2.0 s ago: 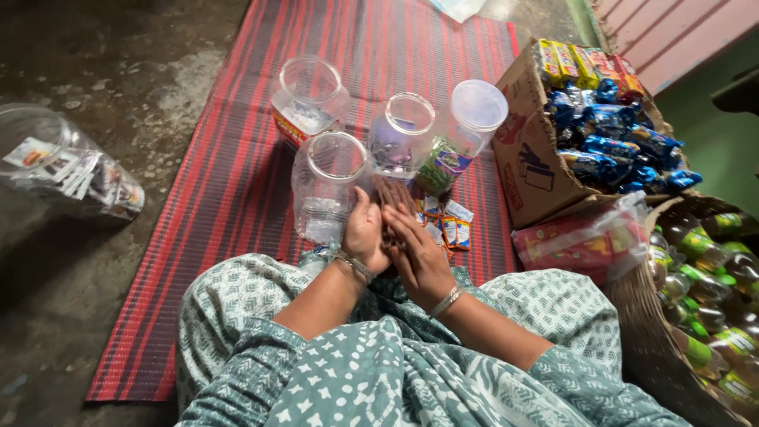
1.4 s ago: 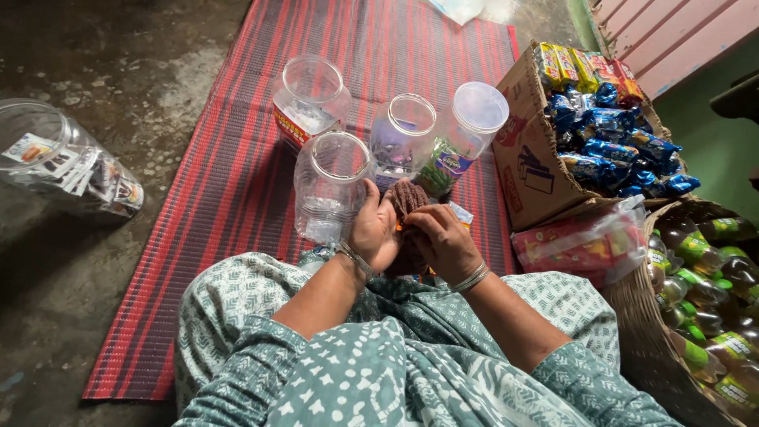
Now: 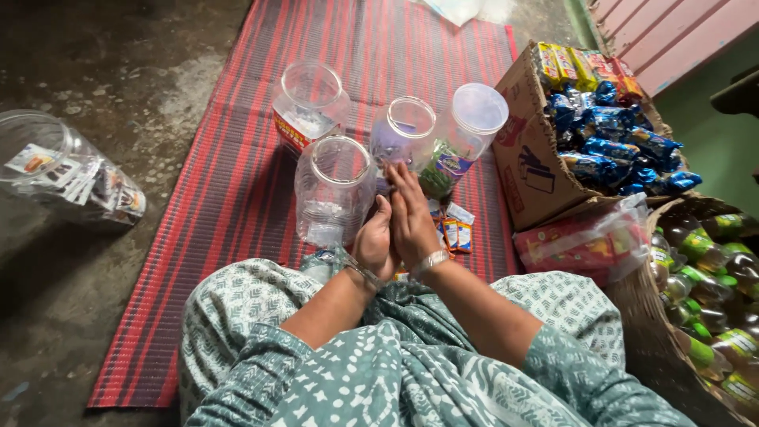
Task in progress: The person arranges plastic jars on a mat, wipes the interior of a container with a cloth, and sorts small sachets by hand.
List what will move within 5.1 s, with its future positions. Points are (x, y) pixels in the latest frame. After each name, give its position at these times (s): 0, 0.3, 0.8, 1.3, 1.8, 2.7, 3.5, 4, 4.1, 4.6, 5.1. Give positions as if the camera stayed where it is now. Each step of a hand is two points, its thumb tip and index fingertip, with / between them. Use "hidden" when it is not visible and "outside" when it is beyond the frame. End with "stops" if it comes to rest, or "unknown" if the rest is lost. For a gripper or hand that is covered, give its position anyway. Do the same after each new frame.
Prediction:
dark brown cloth: (387, 190) (403, 190) (419, 192) (422, 218) (411, 233) (419, 255) (447, 279) (435, 251) (437, 227) (396, 185) (415, 193)
small orange, blue and white sachet: hidden hidden hidden hidden hidden hidden (416, 226) (403, 225) (401, 219) hidden hidden
left hand: (380, 195)/(410, 180) (389, 195)/(421, 183) (387, 189)/(418, 179) (358, 187)/(401, 177) (353, 179)/(403, 170) (357, 176)/(387, 145) (419, 213)/(409, 203) (392, 202)/(410, 203) (388, 196)/(406, 195) (382, 196)/(410, 191) (380, 194)/(406, 185)
right hand: (394, 195)/(389, 169) (424, 180)/(411, 178) (418, 200)/(417, 175) (400, 254)/(391, 237) (399, 227)/(399, 210) (403, 205)/(404, 198) (416, 247)/(416, 232) (435, 192)/(436, 188) (460, 175)/(458, 174) (398, 202)/(392, 180) (394, 223)/(396, 189)

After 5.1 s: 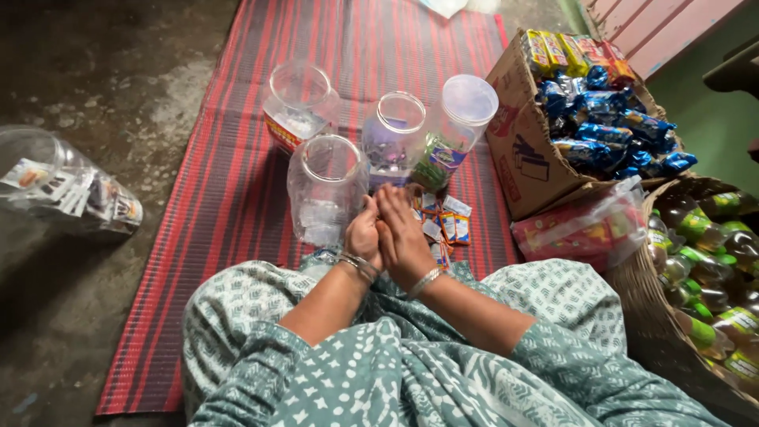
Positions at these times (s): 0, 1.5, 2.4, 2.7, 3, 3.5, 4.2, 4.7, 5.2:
dark brown cloth: (401, 193) (393, 197) (418, 239) (449, 252) (432, 275) (441, 266) (451, 268) (431, 265) (417, 196)
small orange, blue and white sachet: hidden (390, 214) (395, 218) (402, 210) (413, 212) (424, 218) (421, 220) (399, 217) (394, 215)
left hand: (368, 197)/(394, 186) (378, 198)/(401, 184) (359, 187)/(412, 185) (395, 197)/(414, 182) (415, 211)/(428, 193) (415, 230)/(415, 220) (415, 216)/(412, 207) (396, 202)/(411, 192) (382, 202)/(405, 191)
right hand: (381, 225)/(382, 191) (401, 183)/(397, 171) (432, 218)/(426, 202) (453, 204)/(445, 202) (427, 224)/(418, 219) (442, 221)/(437, 218) (438, 228)/(443, 226) (439, 214)/(445, 207) (389, 228)/(389, 191)

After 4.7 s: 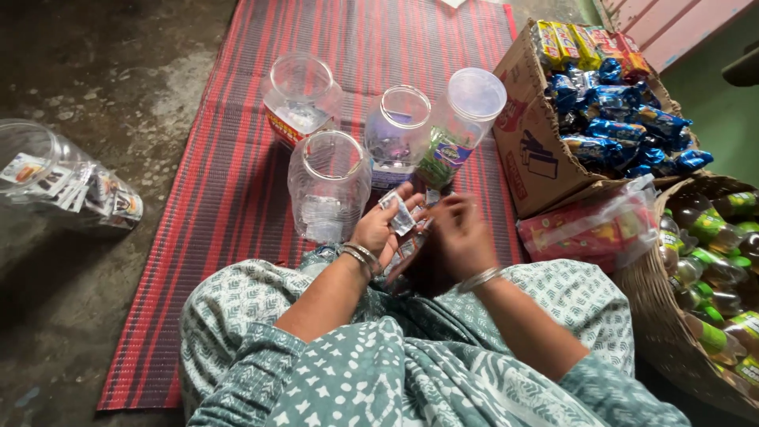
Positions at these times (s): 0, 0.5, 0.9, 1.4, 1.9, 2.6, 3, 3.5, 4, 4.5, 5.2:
dark brown cloth: (429, 263) (414, 193) (416, 215) (412, 193) (417, 241) (374, 206) (401, 218) (488, 267) (458, 270) (434, 261) (397, 208)
small orange, blue and white sachet: (397, 213) (392, 212) (388, 211) (392, 212) (383, 211) (332, 172) hidden hidden hidden hidden hidden
small orange, blue and white sachet: hidden hidden hidden hidden hidden hidden hidden (430, 228) (435, 231) (410, 219) (388, 218)
left hand: (394, 198)/(409, 188) (380, 198)/(402, 187) (375, 196)/(399, 183) (379, 194)/(404, 185) (363, 190)/(383, 173) (357, 176)/(399, 172) (354, 178)/(387, 166) (382, 198)/(391, 192) (386, 200)/(396, 195) (400, 202)/(419, 194) (377, 201)/(405, 190)
right hand: (437, 211)/(443, 203) (386, 226)/(385, 188) (410, 252)/(388, 227) (401, 219)/(393, 185) (413, 240)/(404, 217) (341, 163)/(346, 153) (391, 176)/(391, 166) (424, 272)/(437, 251) (444, 246)/(446, 239) (434, 209)/(436, 203) (398, 188)/(393, 170)

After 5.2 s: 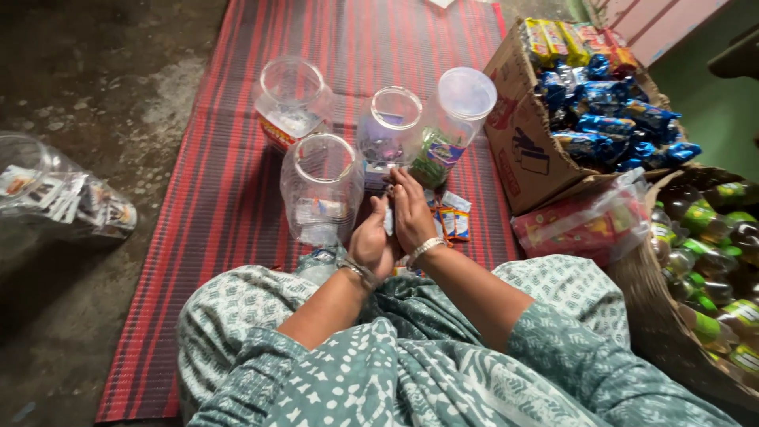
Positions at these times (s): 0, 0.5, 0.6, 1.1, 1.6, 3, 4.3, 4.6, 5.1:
dark brown cloth: (397, 208) (432, 221) (440, 216) (402, 197) (406, 201) (439, 219) (385, 249) (383, 283) (406, 267)
small orange, blue and white sachet: (388, 218) (398, 213) (394, 209) (393, 215) (390, 198) (397, 221) (389, 204) (389, 219) (402, 209)
left hand: (377, 201)/(404, 190) (373, 194)/(401, 182) (374, 191)/(397, 179) (382, 196)/(406, 179) (364, 194)/(393, 182) (392, 194)/(409, 195) (351, 190)/(392, 181) (347, 189)/(392, 184) (397, 196)/(408, 171)
right hand: (398, 188)/(392, 170) (463, 181)/(447, 184) (474, 171)/(459, 177) (401, 203)/(400, 175) (387, 251)/(383, 215) (404, 234)/(403, 225) (384, 245)/(381, 207) (391, 273)/(377, 249) (399, 232)/(400, 226)

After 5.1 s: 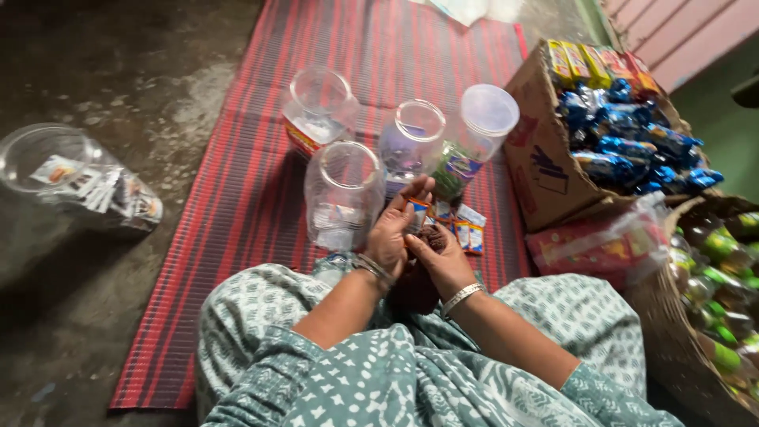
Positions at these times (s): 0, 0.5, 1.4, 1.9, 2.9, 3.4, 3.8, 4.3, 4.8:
dark brown cloth: (417, 273) (384, 209) (459, 270) (465, 265) (455, 229) (411, 207) (412, 202) (412, 278) (438, 262)
small orange, blue and white sachet: (416, 216) (340, 161) hidden hidden hidden hidden hidden hidden hidden
small orange, blue and white sachet: hidden hidden (440, 235) (437, 232) (416, 217) (403, 222) (404, 219) (406, 216) (425, 214)
left hand: (412, 203)/(423, 178) (379, 191)/(393, 181) (386, 201)/(397, 199) (392, 205)/(400, 201) (401, 205)/(418, 196) (395, 208)/(413, 194) (383, 205)/(412, 199) (385, 197)/(410, 193) (410, 200)/(433, 193)
right hand: (411, 238)/(413, 233) (344, 167)/(362, 149) (442, 253)/(449, 239) (451, 233)/(459, 221) (480, 180)/(477, 181) (414, 189)/(407, 181) (396, 231)/(395, 199) (407, 268)/(396, 251) (440, 215)/(438, 214)

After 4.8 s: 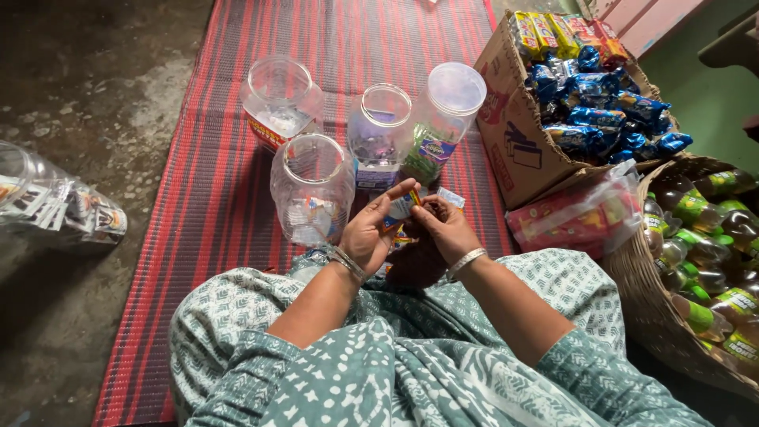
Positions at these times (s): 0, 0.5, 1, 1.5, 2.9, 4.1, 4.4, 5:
dark brown cloth: (419, 255) (411, 248) (389, 191) (395, 249) (371, 219) (456, 257) (438, 258) (369, 188)
small orange, blue and white sachet: (401, 208) (387, 206) (384, 212) (381, 218) (311, 173) hidden hidden hidden
left hand: (383, 195)/(407, 185) (382, 202)/(392, 183) (357, 195)/(394, 186) (356, 196)/(397, 185) (363, 194)/(384, 197) (375, 198)/(378, 191) (395, 207)/(412, 200) (357, 196)/(381, 185)
right hand: (417, 207)/(416, 205) (400, 235)/(397, 221) (368, 227)/(364, 194) (380, 186)/(381, 165) (319, 160)/(323, 146) (428, 223)/(423, 213) (409, 219)/(406, 209) (370, 198)/(367, 176)

